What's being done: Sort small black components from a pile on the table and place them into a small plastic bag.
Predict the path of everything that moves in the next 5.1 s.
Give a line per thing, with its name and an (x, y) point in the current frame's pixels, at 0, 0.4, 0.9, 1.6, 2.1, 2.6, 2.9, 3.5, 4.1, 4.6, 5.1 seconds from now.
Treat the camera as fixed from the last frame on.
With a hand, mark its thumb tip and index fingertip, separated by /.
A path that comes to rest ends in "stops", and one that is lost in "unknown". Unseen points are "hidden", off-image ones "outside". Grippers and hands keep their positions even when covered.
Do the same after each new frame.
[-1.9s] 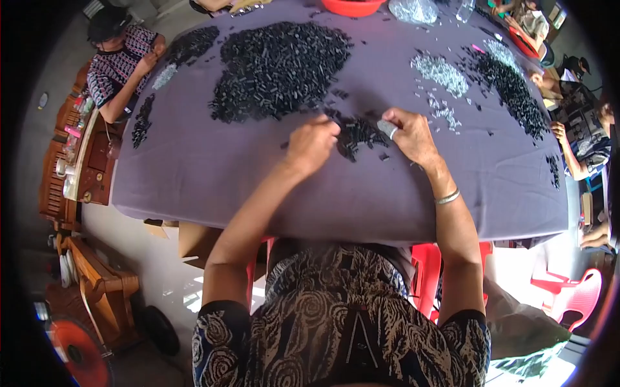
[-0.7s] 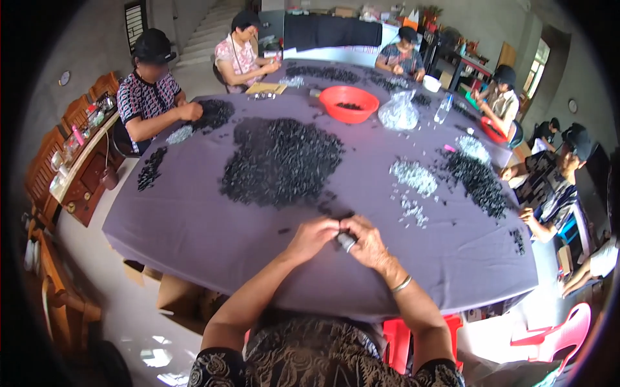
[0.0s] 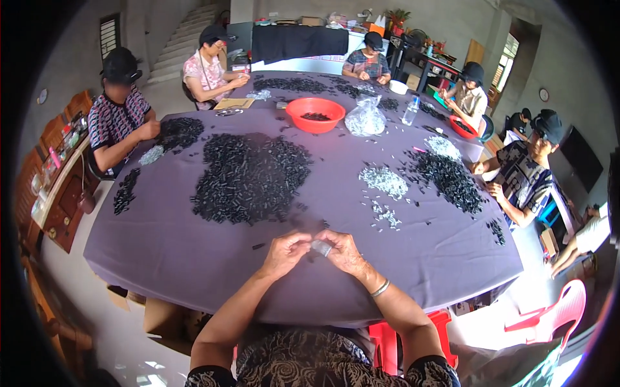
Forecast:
left hand: (309, 247)/(312, 239) (307, 248)/(308, 240) (302, 245)/(303, 237) (307, 238)/(308, 232) (306, 240)/(306, 231) (302, 239)/(302, 231) (305, 242)/(304, 233) (305, 242)/(304, 234) (310, 244)/(312, 237) (313, 245)/(313, 237) (307, 241)/(308, 233)
right hand: (318, 243)/(318, 240) (312, 245)/(315, 244) (312, 243)/(312, 241) (329, 236)/(323, 235) (333, 228)/(331, 227) (359, 231)/(361, 229) (353, 242)/(354, 238) (362, 252)/(365, 248) (328, 235)/(326, 232) (319, 237)/(317, 236) (345, 228)/(345, 226)

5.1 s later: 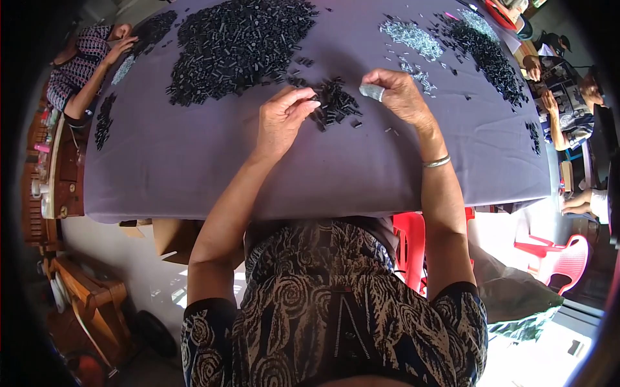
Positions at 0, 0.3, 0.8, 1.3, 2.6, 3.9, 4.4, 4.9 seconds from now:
small black plastic component: (316, 98) (316, 99) (320, 100) (322, 102) (326, 103) (331, 98) hidden hidden
left hand: (315, 105)/(315, 95) (316, 106)/(316, 97) (320, 106)/(319, 97) (322, 110)/(320, 99) (325, 111)/(327, 98) (332, 109)/(333, 97) (359, 104)/(363, 89) (351, 101)/(354, 97)
right hand: (365, 88)/(364, 85) (361, 114)/(364, 109) (360, 103)/(359, 102) (356, 92)/(348, 86) (335, 100)/(331, 97) (346, 89)/(326, 105) (353, 91)/(335, 108) (354, 96)/(331, 116)

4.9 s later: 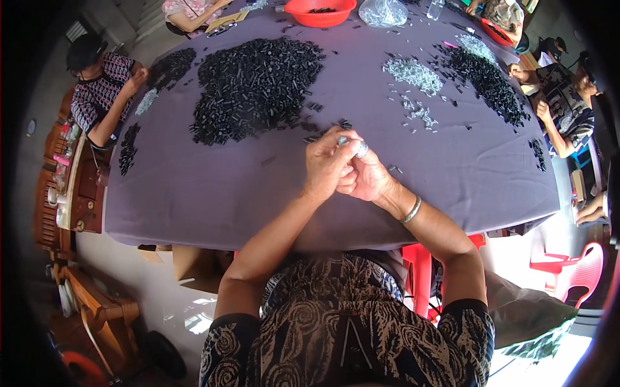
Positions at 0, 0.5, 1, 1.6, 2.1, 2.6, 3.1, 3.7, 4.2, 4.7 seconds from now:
left hand: (356, 144)/(358, 140) (347, 140)/(353, 144) (338, 153)/(338, 144) (265, 159)/(260, 152) (285, 150)/(281, 140) (327, 145)/(329, 137) (327, 146)/(330, 138) (325, 143)/(329, 136) (334, 148)/(335, 137) (338, 151)/(337, 138)
right hand: (357, 139)/(339, 158) (349, 142)/(344, 165) (346, 137)/(339, 163) (372, 159)/(373, 155) (365, 142)/(363, 138) (356, 153)/(353, 151) (362, 145)/(355, 139) (359, 157)/(360, 151) (359, 150)/(356, 146) (346, 141)/(342, 138)

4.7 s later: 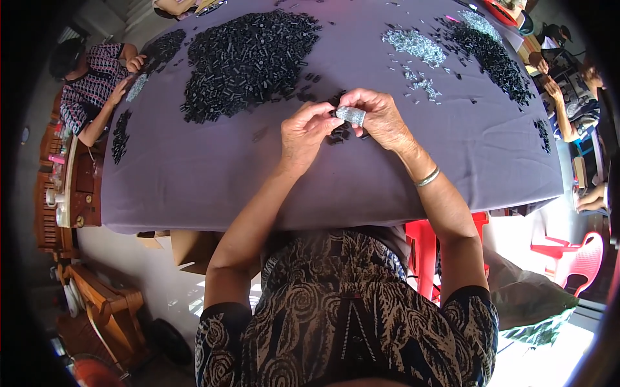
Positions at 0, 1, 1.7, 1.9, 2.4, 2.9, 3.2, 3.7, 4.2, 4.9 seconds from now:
small black plastic component: (334, 113) (337, 119) (343, 123) (340, 121) (325, 107) (328, 112) (337, 117) (332, 113) (334, 116) (331, 107)
left hand: (337, 122)/(335, 108) (340, 127)/(336, 116) (345, 130)/(341, 120) (344, 128)/(340, 119) (329, 115)/(324, 106) (330, 119)/(327, 109) (339, 125)/(334, 113) (334, 120)/(331, 110) (337, 123)/(338, 117) (332, 117)/(331, 105)
right hand: (345, 111)/(341, 108) (389, 138)/(394, 132) (351, 119)/(350, 116) (347, 122)/(344, 116) (373, 102)/(372, 95) (366, 130)/(369, 126) (359, 110)/(355, 105) (336, 102)/(334, 103) (336, 110)/(335, 110) (356, 80)/(341, 111)

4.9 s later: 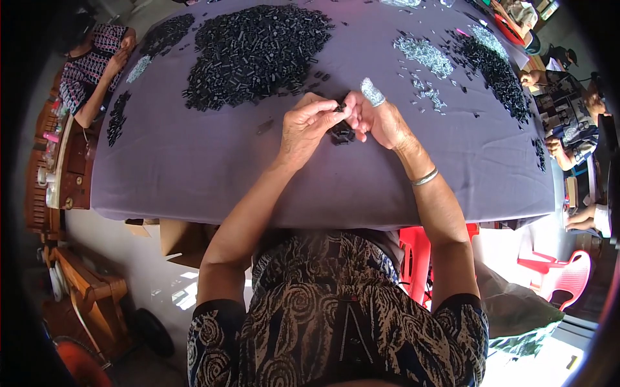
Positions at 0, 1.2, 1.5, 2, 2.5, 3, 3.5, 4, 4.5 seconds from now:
small black plastic component: hidden hidden hidden hidden hidden hidden (309, 107) (312, 107) (332, 112)
left hand: (339, 117)/(340, 105) (354, 124)/(357, 117) (343, 125)/(344, 115) (267, 121)/(261, 112) (255, 118)/(249, 112) (309, 110)/(309, 101) (308, 112)/(307, 102) (309, 112)/(308, 103) (332, 123)/(329, 104)
right hand: (368, 83)/(349, 112) (348, 114)/(343, 144) (338, 117)/(333, 148) (358, 82)/(353, 115) (441, 62)/(438, 92) (379, 110)/(374, 106) (353, 110)/(347, 104) (374, 113)/(369, 106) (358, 101)/(352, 97)

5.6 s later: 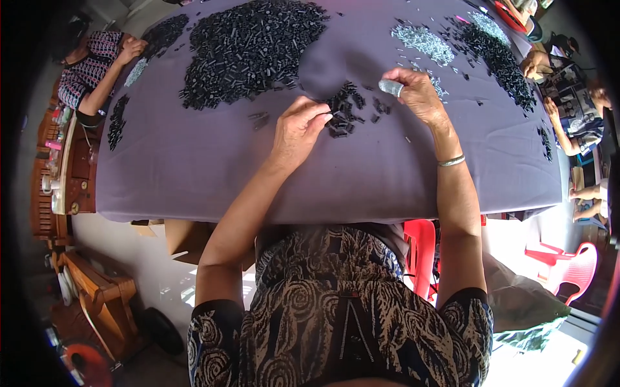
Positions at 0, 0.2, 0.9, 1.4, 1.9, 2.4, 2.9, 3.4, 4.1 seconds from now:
small black plastic component: hidden hidden hidden hidden (331, 112) (328, 107) (328, 110) (328, 106) (323, 101)
left hand: (328, 116)/(328, 106) (325, 112)/(325, 101) (308, 103)/(308, 91) (319, 109)/(318, 95) (330, 118)/(329, 106) (325, 114)/(327, 105) (323, 113)/(326, 105) (324, 112)/(327, 104) (320, 108)/(323, 99)
right hand: (384, 83)/(382, 83) (382, 92)/(378, 89) (355, 96)/(346, 89) (350, 103)/(350, 96) (342, 114)/(336, 104) (369, 86)/(367, 81) (406, 139)/(411, 136) (346, 98)/(340, 97) (333, 97)/(328, 96)

